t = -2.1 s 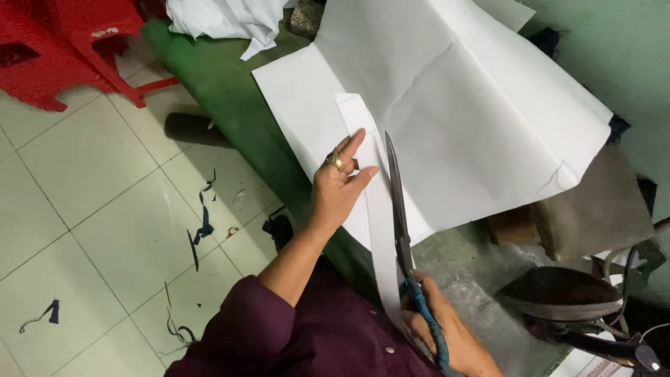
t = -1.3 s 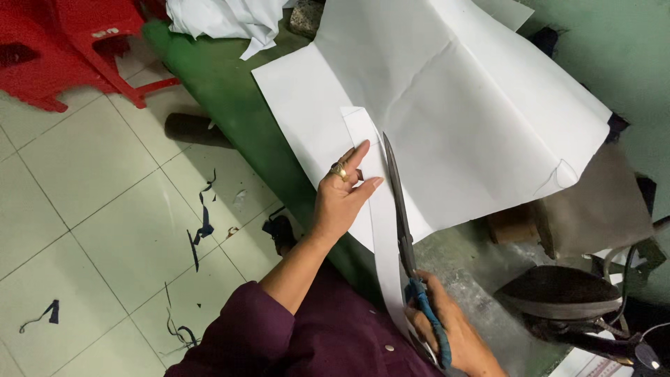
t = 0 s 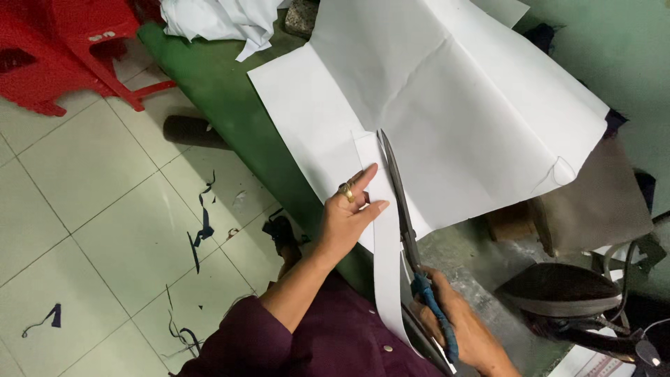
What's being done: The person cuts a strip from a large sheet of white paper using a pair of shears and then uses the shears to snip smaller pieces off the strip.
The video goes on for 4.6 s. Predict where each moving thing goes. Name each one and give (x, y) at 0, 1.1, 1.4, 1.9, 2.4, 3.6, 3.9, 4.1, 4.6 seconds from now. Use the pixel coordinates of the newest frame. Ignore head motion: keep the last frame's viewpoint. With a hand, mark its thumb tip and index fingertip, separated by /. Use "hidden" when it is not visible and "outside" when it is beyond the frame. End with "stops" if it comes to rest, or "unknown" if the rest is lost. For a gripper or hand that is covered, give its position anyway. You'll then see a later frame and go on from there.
large shears with blue handles: (409, 241) (417, 246) (429, 247) (408, 268) (406, 265) (413, 225) (416, 224) (412, 221) (403, 200)
long white paper strip: (387, 248) (382, 238) (282, 195) (292, 217) (293, 219) (305, 253) (322, 242) (340, 229) (363, 223)
left hand: (383, 202)/(373, 166) (347, 168)/(343, 153) (305, 143)/(314, 117) (335, 202)/(370, 187) (336, 205)/(372, 191) (350, 217)/(355, 171) (346, 217)/(353, 182) (351, 215)/(359, 186) (370, 239)/(377, 205)
right hand: (415, 302)/(413, 272) (423, 302)/(421, 281) (429, 307)/(430, 277) (423, 330)/(412, 289) (419, 326)/(408, 294) (417, 264)/(430, 244) (429, 267)/(434, 235) (426, 273)/(435, 238) (392, 251)/(403, 213)

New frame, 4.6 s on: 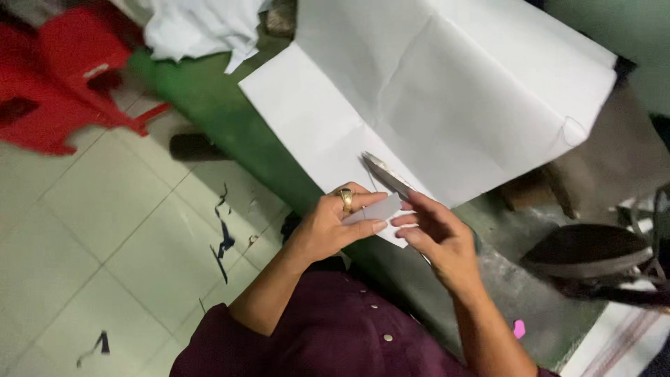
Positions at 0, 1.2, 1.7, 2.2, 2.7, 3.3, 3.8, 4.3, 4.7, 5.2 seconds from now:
large shears with blue handles: (403, 190) (403, 190) (403, 190) (403, 190) (403, 190) (403, 190) (428, 207) (406, 218) (376, 238) (405, 244)
long white paper strip: (373, 213) (360, 179) (360, 184) (285, 116) (304, 163) (335, 130) (332, 127) (339, 119) (342, 116) (337, 112)
left hand: (382, 228)/(384, 193) (361, 191)/(377, 159) (349, 180)/(334, 188) (166, 72)/(173, 97) (222, 170)/(222, 173) (349, 188)/(356, 184) (331, 173)/(339, 170) (338, 159)/(341, 164) (346, 156)/(332, 156) (346, 150)/(331, 153)
right hand: (407, 235)/(412, 196) (382, 198)/(399, 174) (371, 192)/(391, 161) (415, 169)/(426, 148) (397, 182)/(407, 169) (432, 219)/(446, 197) (450, 264)/(465, 245) (414, 278)/(421, 288) (385, 309)/(392, 312) (404, 302)/(407, 316)

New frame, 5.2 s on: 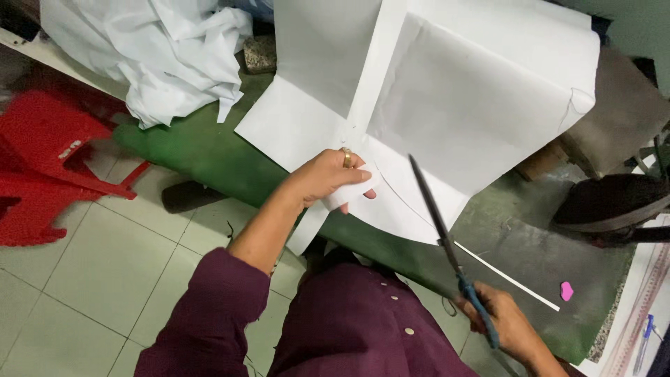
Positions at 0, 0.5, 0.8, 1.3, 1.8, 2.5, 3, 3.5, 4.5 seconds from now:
large shears with blue handles: (448, 245) (465, 218) (461, 217) (439, 186) stops
long white paper strip: (353, 138) (362, 157) (379, 163) (355, 170) (345, 232) (309, 204) (350, 256) (302, 209) (313, 191)
left hand: (371, 173)/(357, 180) (291, 94)/(293, 85) (313, 105)/(311, 102) (282, 118)/(270, 108) (362, 215)/(356, 161) (404, 225)/(404, 183) (398, 273)/(421, 237) (407, 222)/(403, 202) (408, 206)/(407, 189)
right hand: (457, 298)/(463, 311) (476, 263)/(493, 250) (486, 269)/(490, 242) (333, 268)/(327, 265) (366, 192)/(368, 184) (416, 209)/(411, 215) (436, 242)/(422, 235) (425, 227)/(430, 208) (430, 205)/(435, 203)

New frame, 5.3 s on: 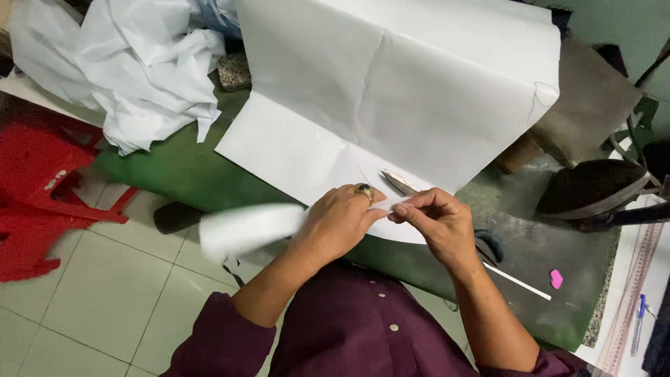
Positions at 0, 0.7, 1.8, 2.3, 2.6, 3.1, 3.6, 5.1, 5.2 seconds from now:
long white paper strip: (285, 221) (282, 215) (277, 182) (311, 145) (303, 155) (311, 151) (301, 169) (305, 154) (305, 135)
left hand: (380, 211)/(378, 201) (375, 214)/(374, 211) (373, 203)/(366, 211) (375, 192)/(373, 195) (368, 176)/(365, 186) (372, 177)/(367, 189) (386, 183)/(378, 176) (384, 185)/(379, 197) (384, 184)/(379, 196)
right hand: (394, 210)/(402, 208) (392, 215)/(414, 196) (373, 216)/(374, 213) (379, 207)/(382, 206) (391, 199)/(401, 185) (395, 196)/(403, 198) (393, 200)/(402, 196) (392, 203)/(405, 170) (390, 203)/(404, 170)

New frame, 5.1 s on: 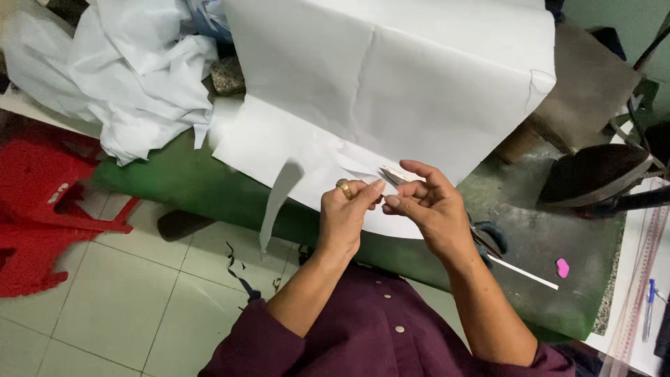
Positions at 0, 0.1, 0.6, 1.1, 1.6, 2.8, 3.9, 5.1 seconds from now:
large shears with blue handles: (474, 230) (474, 230) (474, 230) (450, 210) (452, 209) (381, 211) (387, 207) (388, 209)
long white paper strip: (301, 155) (300, 136) (302, 154) (285, 149) (276, 152) (274, 172) (290, 183) (293, 186)
left hand: (382, 182)/(377, 194) (382, 181)/(377, 194) (391, 185)/(383, 194) (374, 178)/(367, 189) (365, 167)/(359, 179) (361, 151)/(360, 170) (367, 154)/(370, 169) (369, 154)/(372, 170)
right hand: (390, 200)/(403, 166) (388, 200)/(401, 165) (392, 195)/(403, 173) (466, 256)/(475, 231) (478, 259)/(479, 236) (383, 287)/(386, 285) (382, 278)/(387, 272) (384, 278)/(388, 276)

